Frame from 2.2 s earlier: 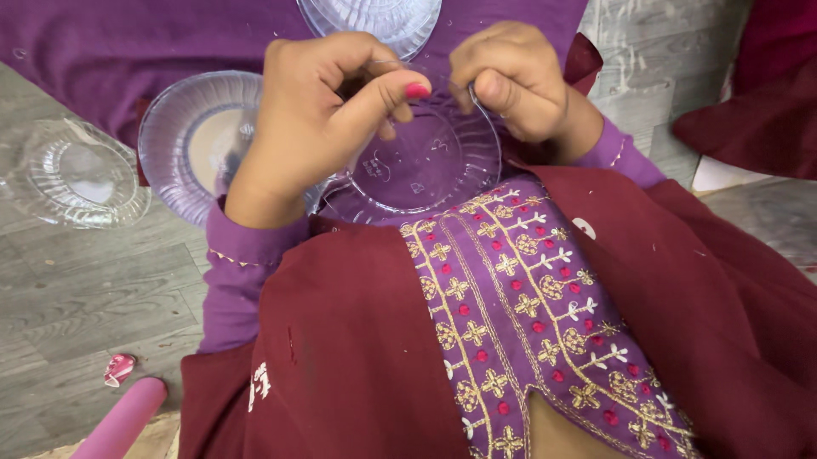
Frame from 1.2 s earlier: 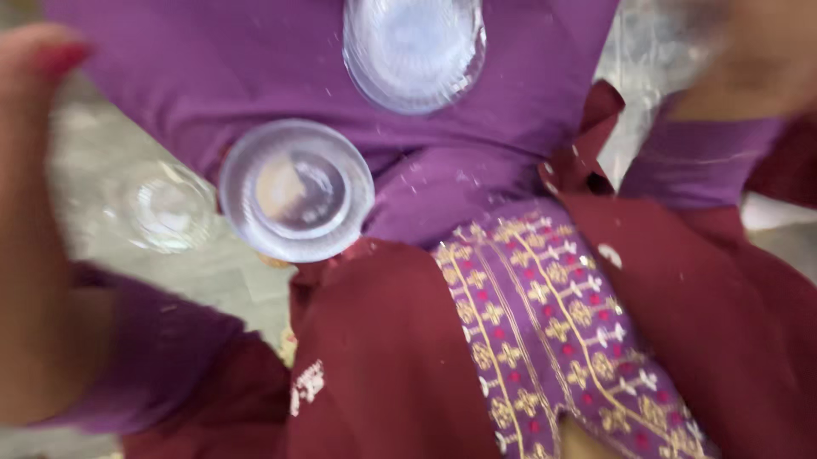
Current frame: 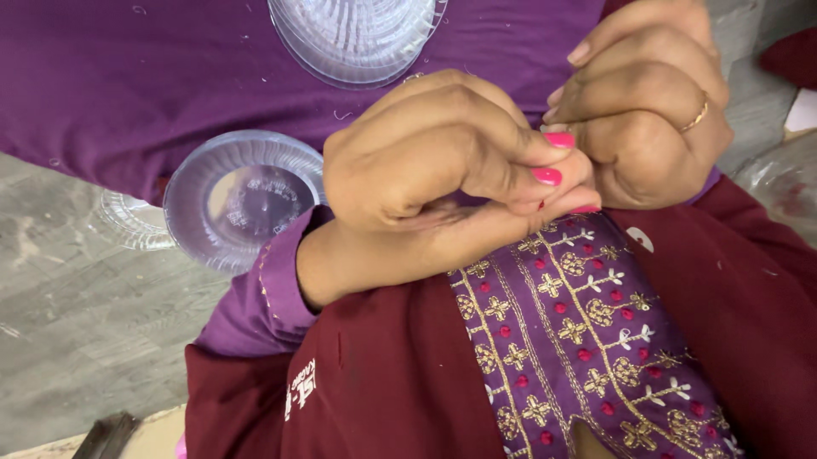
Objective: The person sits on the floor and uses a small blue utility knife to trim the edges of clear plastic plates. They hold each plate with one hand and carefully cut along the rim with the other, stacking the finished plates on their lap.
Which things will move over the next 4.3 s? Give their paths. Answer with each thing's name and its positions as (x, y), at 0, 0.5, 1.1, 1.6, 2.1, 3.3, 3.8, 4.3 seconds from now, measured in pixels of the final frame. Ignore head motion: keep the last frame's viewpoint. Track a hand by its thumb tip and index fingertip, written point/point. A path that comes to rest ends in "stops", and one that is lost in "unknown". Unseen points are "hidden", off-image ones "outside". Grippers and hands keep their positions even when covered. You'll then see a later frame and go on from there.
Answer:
left hand: (584, 208)/(532, 184) (656, 27)/outside outside outside/(481, 54) (533, 81)/(447, 108) (163, 106)/(345, 168) (612, 93)/outside (590, 147)/(566, 60)
right hand: (523, 178)/(570, 125) outside outside (503, 11)/(772, 100) (532, 138)/(690, 133) unknown

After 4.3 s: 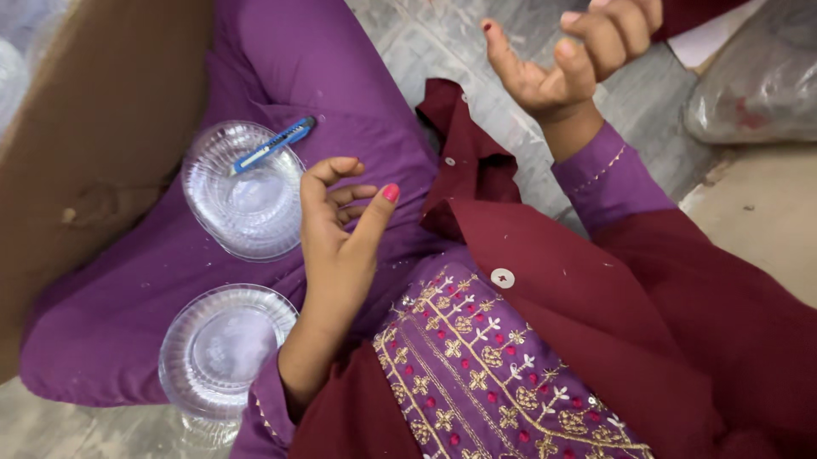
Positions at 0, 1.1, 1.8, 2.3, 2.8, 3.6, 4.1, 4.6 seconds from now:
blue utility knife: (273, 145) (273, 145) (251, 131) (117, 390) (162, 385) (178, 205) (203, 178) (226, 208)
stack of clear plastic plates: (230, 351) (230, 351) (230, 351) (230, 351) (253, 336) (207, 417) stops
clear plastic plate: hidden hidden hidden hidden hidden (241, 253) (284, 206) (305, 229)
left hand: (392, 194)/(353, 165) (238, 169)/(179, 118) (250, 158)/(234, 145) (179, 350)/(157, 392) (249, 346)/(176, 376) (214, 191)/(218, 184) (266, 191)/(194, 164) (285, 226)/(243, 217)
right hand: (499, 27)/(556, 40) (463, 16)/(549, 13) outside (332, 30)/outside (289, 68)/(388, 35) (267, 146)/(385, 155) (286, 115)/(401, 113) (302, 121)/(412, 116)

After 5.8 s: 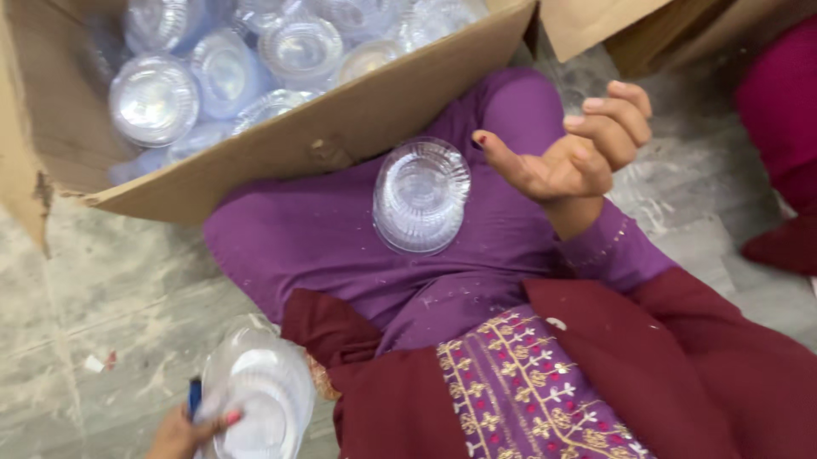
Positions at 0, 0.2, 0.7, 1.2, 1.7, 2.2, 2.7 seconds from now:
blue utility knife: (195, 398) (236, 435) (242, 397) (215, 326) (215, 326) hidden hidden
stack of clear plastic plates: (259, 408) (288, 428) (299, 423) hidden hidden hidden hidden
stack of clear plastic plates: (421, 195) (421, 195) (421, 195) (423, 202) (426, 233) (614, 205) (607, 240)
left hand: (254, 403)/(239, 387) (293, 424)/(275, 421) (276, 392)/(230, 397) (426, 186)/(390, 149) (420, 226)/(403, 191) (619, 193)/(589, 150) (624, 214)/(612, 181)
right hand: (484, 136)/(575, 150) (485, 137)/(581, 159) (522, 107)/(667, 65) (695, 35)/outside (718, 50)/outside (744, 58)/outside (697, 19)/outside

